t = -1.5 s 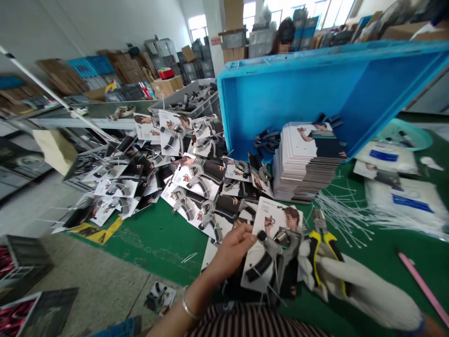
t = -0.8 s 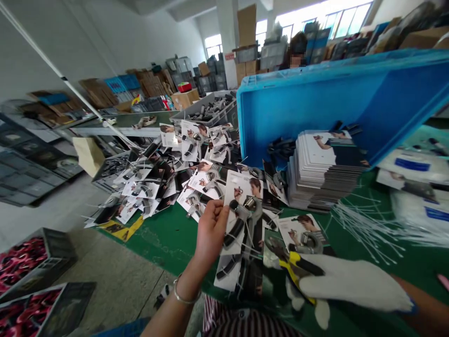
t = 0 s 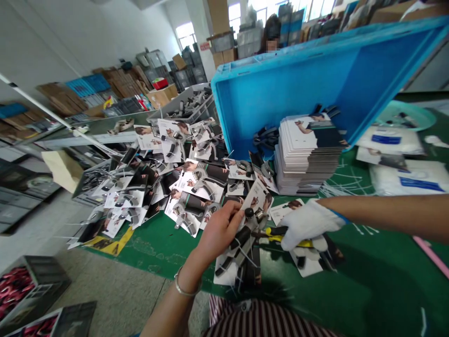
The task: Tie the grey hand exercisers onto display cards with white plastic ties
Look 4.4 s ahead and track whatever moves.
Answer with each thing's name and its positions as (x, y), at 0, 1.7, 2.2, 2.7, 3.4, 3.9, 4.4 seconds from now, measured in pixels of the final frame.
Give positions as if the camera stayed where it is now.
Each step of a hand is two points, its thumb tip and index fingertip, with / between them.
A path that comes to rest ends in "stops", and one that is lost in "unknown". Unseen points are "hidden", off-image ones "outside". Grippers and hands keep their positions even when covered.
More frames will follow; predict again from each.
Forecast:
yellow-handled cutting pliers: (279, 235) (259, 238) (273, 232) (267, 227) (260, 220) (264, 233) (256, 234)
grey hand exerciser on display card: (187, 209) (187, 209) (164, 212) (135, 226) (227, 232) (222, 223) (200, 200)
right hand: (287, 252)/(295, 251) (254, 253)/(252, 253) (269, 239)/(261, 236) unknown

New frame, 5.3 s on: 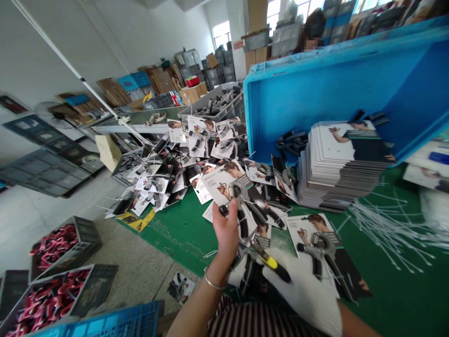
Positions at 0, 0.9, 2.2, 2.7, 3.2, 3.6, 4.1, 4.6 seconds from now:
yellow-handled cutting pliers: (269, 260) (282, 229) (278, 254) (283, 250) (285, 237) (286, 226) (284, 227) (277, 247)
grey hand exerciser on display card: (235, 198) (251, 216) (241, 201) hidden hidden hidden hidden hidden
grey hand exerciser on display card: (228, 223) (228, 223) (228, 223) (228, 223) (226, 224) (249, 222) (260, 222) (233, 194)
left hand: (231, 199)/(226, 195) (250, 208)/(244, 200) (245, 209)/(233, 202) unknown
right hand: (269, 268)/(262, 259) (294, 233)/(284, 209) (277, 258)/(273, 235) (286, 273)/(277, 260) unknown

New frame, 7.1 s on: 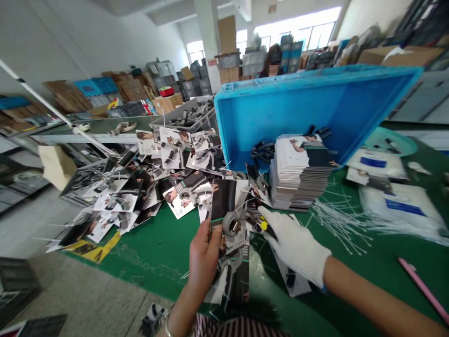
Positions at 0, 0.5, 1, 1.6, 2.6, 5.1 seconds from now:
yellow-handled cutting pliers: (261, 224) (258, 224) (258, 227) (270, 211) (257, 237) (254, 234)
grey hand exerciser on display card: (229, 212) (235, 211) (236, 220) (238, 221) (139, 260) (134, 288)
grey hand exerciser on display card: hidden hidden hidden hidden (211, 212) (203, 205)
left hand: (220, 227)/(221, 224) (223, 231)/(222, 223) (226, 232)/(227, 229) (230, 235)/(231, 230) (126, 268)/(127, 267) (206, 217)/(208, 213)
right hand: (268, 232)/(262, 210) (264, 232)/(259, 211) (257, 230)/(254, 230) (284, 211)/(273, 193) (249, 241)/(246, 237) (252, 239)/(246, 234)

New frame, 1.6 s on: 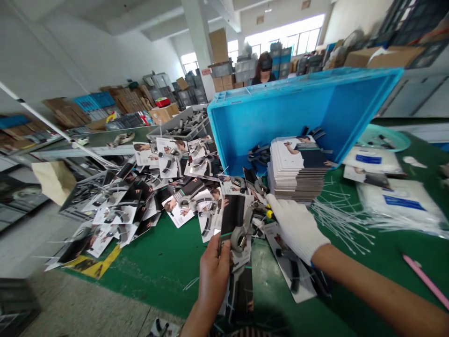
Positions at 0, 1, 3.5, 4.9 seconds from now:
yellow-handled cutting pliers: (268, 214) (257, 242) (253, 239) (257, 240)
grey hand exerciser on display card: (235, 227) (139, 273) (133, 304) (133, 304)
grey hand exerciser on display card: hidden (210, 219) (201, 213) (195, 215)
left hand: (229, 242)/(230, 237) (125, 283)/(126, 282) (205, 224)/(208, 220) (132, 276)/(139, 268)
right hand: (282, 214)/(270, 197) (249, 247)/(246, 243) (252, 244)/(246, 239) (252, 240)/(248, 235)

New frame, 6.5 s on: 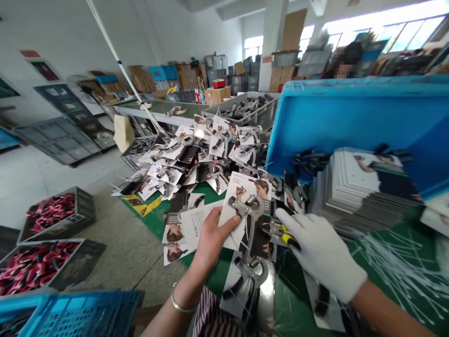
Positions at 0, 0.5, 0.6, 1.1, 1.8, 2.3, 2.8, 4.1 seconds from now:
yellow-handled cutting pliers: (283, 234) (282, 238) (282, 238) (279, 236) (268, 250) (266, 246) (265, 249) (232, 234)
grey hand exerciser on display card: (247, 212) (259, 226) (259, 226) (257, 225) (242, 198) (245, 198) (248, 199) (193, 220)
left hand: (238, 215)/(234, 209) (253, 227)/(248, 221) (254, 227)/(249, 221) (254, 225)/(248, 220) (244, 214)/(236, 209) (246, 217)/(237, 212) (249, 220)/(240, 214) (185, 221)/(184, 221)
right hand: (292, 238)/(279, 212) (300, 232)/(279, 212) (300, 231)/(278, 211) (293, 231)/(275, 212) (271, 257)/(269, 235) (266, 254)/(265, 235) (265, 255)/(261, 240) (223, 233)/(224, 232)

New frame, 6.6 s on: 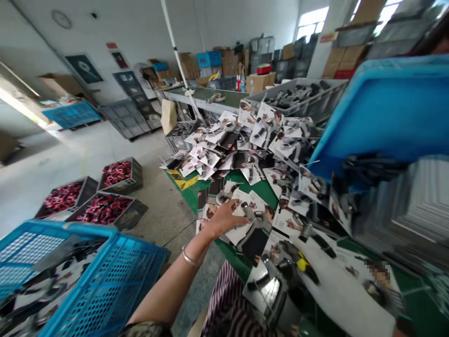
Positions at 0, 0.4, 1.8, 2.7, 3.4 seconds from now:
yellow-handled cutting pliers: (302, 263) (285, 242) (272, 246) (286, 242) hidden
left hand: (249, 219)/(241, 199) (253, 227)/(246, 202) (250, 240)/(253, 206) (223, 211)/(218, 199) (254, 225)/(248, 212)
right hand: (302, 266)/(293, 240) (296, 241)/(279, 217) (278, 250)/(267, 226) (274, 237)/(269, 238) unknown

